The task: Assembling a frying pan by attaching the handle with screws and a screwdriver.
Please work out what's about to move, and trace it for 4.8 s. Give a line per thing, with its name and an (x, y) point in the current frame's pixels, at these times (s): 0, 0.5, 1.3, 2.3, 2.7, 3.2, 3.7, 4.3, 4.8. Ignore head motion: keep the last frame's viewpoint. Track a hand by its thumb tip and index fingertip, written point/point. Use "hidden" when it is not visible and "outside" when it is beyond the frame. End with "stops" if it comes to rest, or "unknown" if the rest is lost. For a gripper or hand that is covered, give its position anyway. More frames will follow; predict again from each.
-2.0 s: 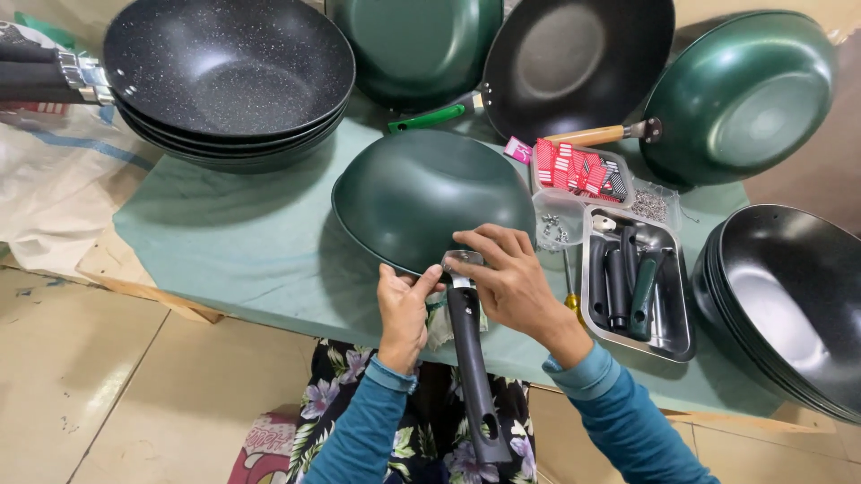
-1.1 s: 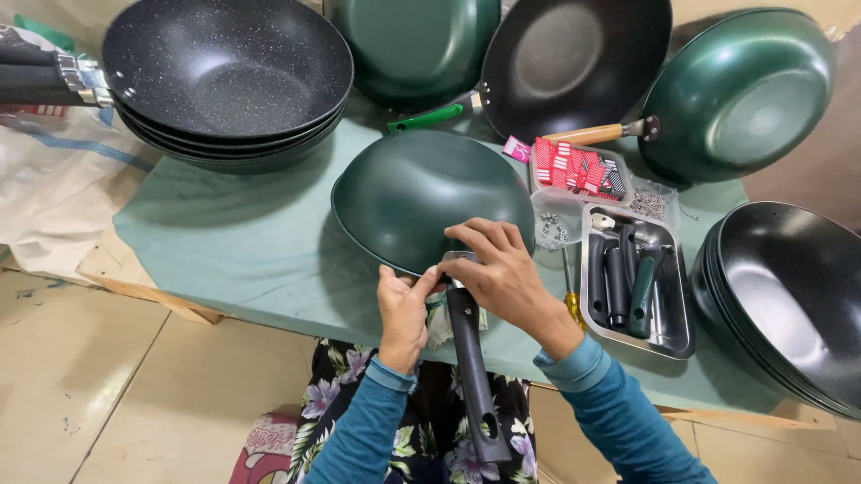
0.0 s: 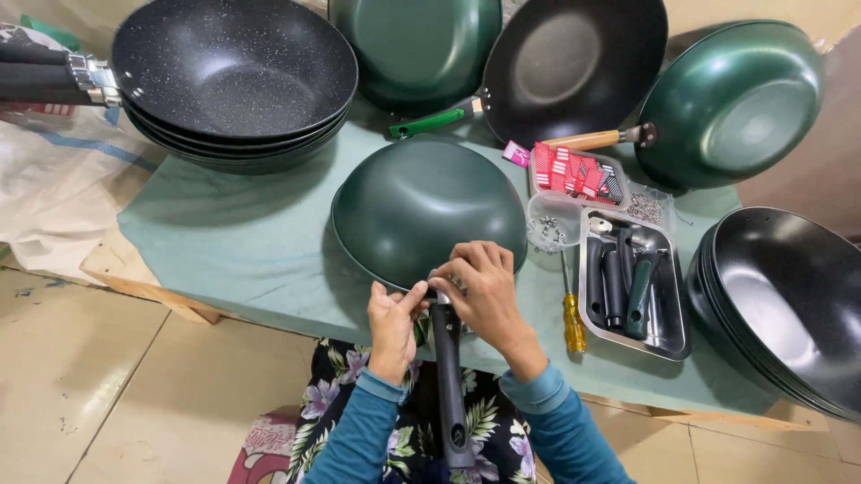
green frying pan with black interior and dark green handle: (429, 212) (424, 229) (443, 236) (415, 201) (446, 238) (455, 254) stops
yellow-handled screwdriver: (569, 298) (569, 298) (569, 298) (569, 298) (569, 298) (569, 298) (569, 298) (571, 329) (626, 386)
small green and white cloth: (422, 327) (422, 327) (422, 327) (500, 270) hidden hidden hidden hidden hidden
left hand: (425, 281)/(399, 268) (414, 303)/(391, 289) (369, 307)/(344, 247) (317, 262)/(314, 252) (360, 279)/(352, 262) (371, 275)/(366, 275) (406, 344)/(424, 350) (568, 343)/(569, 321) (461, 383)/(479, 386)
right hand: (431, 273)/(441, 274) (505, 298)/(513, 287) (502, 299)/(504, 305) (503, 292)/(497, 265) (541, 284)/(547, 265) (552, 312)/(546, 286) (566, 342)/(570, 327) (563, 361)/(570, 339) (652, 439)/(638, 405)

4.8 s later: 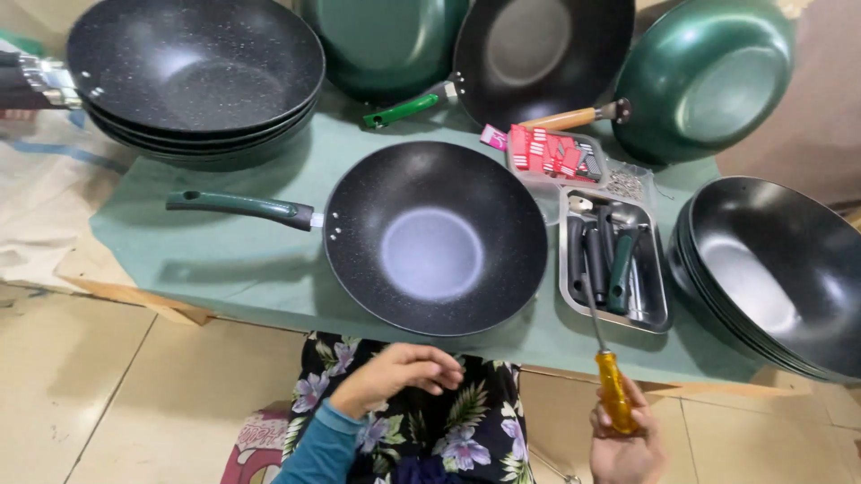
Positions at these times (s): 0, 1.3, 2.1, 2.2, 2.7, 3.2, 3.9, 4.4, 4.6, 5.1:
yellow-handled screwdriver: (605, 360) (361, 186) (365, 175) (364, 174) (374, 185) (378, 187) stops
left hand: (441, 367)/(460, 369) (332, 219)/(338, 219) (329, 214)/(332, 227) (329, 215)/(333, 222) (329, 215)/(333, 217) (328, 218)/(332, 219) (326, 218)/(332, 220) (326, 218)/(332, 216) (327, 219)/(334, 219) (326, 217)/(332, 223)
right hand: (634, 411)/(620, 380) (435, 214)/(431, 207) (445, 213)/(447, 197) (449, 208)/(451, 184) (457, 206)/(451, 202) (458, 204)/(454, 200) (454, 209)/(454, 192) (457, 213)/(456, 191) (459, 205)/(456, 198) (458, 202)/(454, 199)

